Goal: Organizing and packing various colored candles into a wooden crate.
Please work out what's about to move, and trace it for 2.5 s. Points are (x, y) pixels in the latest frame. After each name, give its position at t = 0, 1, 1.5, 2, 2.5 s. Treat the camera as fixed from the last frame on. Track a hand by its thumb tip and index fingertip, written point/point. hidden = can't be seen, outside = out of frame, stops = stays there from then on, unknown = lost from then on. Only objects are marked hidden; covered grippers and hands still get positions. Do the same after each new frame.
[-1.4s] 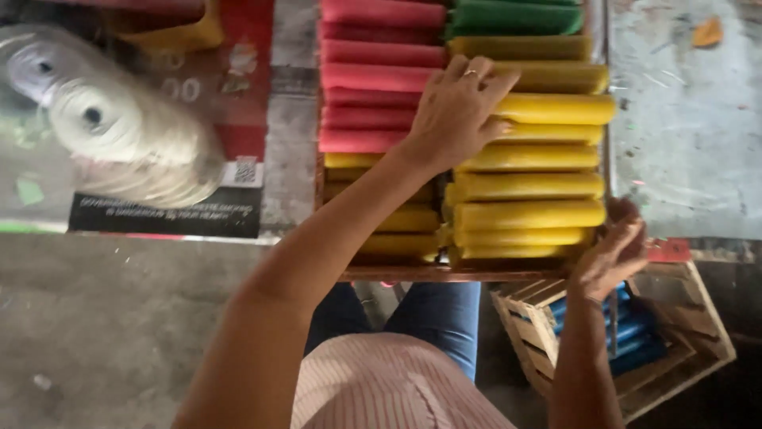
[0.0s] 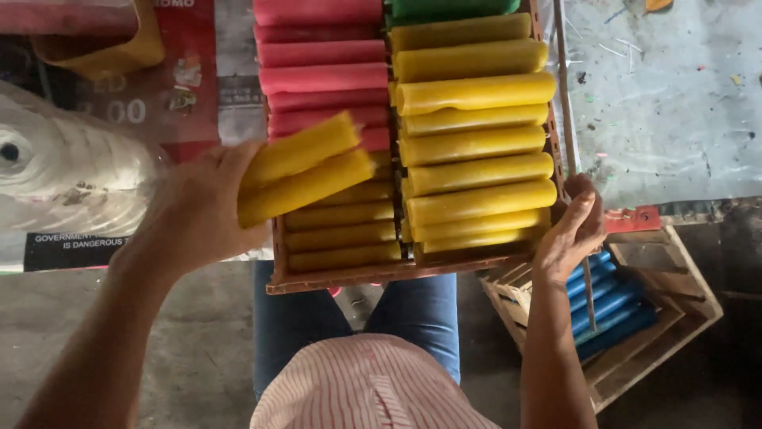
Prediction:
pair of yellow candles: (304, 169) (494, 135) stops
left hand: (271, 229)/(268, 147) (409, 165)/(400, 125) (300, 189)/(305, 185) (284, 164)/(286, 158) (287, 154)/(295, 140)
right hand: (593, 195)/(581, 177) (585, 196)/(576, 179) (569, 195)/(561, 178) stops

